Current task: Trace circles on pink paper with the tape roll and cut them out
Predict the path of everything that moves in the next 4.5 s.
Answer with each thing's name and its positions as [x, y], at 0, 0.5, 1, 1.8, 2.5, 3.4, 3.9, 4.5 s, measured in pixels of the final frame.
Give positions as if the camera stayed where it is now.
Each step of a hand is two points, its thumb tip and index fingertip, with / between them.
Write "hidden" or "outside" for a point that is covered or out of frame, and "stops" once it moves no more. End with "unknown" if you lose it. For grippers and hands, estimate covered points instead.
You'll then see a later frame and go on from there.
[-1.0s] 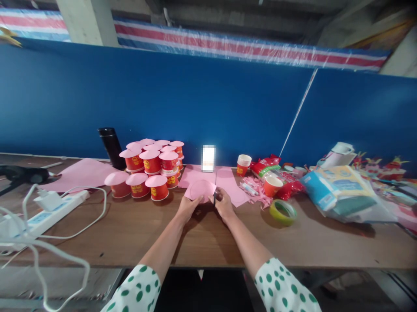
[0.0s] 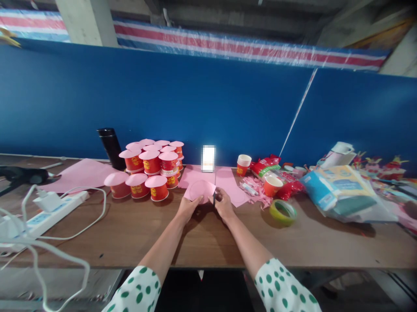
pink paper with traced circle: [200, 191] [200, 191] [200, 191] [195, 188] stops
left hand: [205, 195]/[201, 190] [204, 195]/[200, 190] [203, 196]/[200, 189] [200, 192]/[195, 185] stops
right hand: [208, 197]/[212, 189] [208, 197]/[212, 190] [208, 196]/[211, 191] [211, 194]/[217, 196] [211, 193]/[214, 196] [211, 193]/[214, 196] [211, 192]/[214, 193] [211, 195]/[213, 191]

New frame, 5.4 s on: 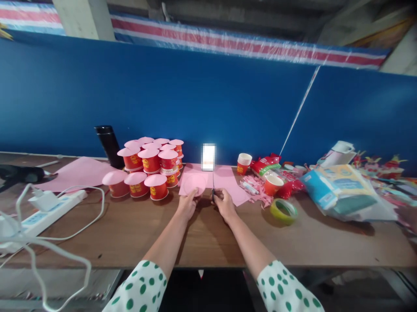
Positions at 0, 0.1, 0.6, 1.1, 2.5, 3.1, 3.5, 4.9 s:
right hand: [213, 194]/[215, 191] [212, 193]/[215, 189] [206, 197]/[208, 191] [205, 198]/[206, 194] stops

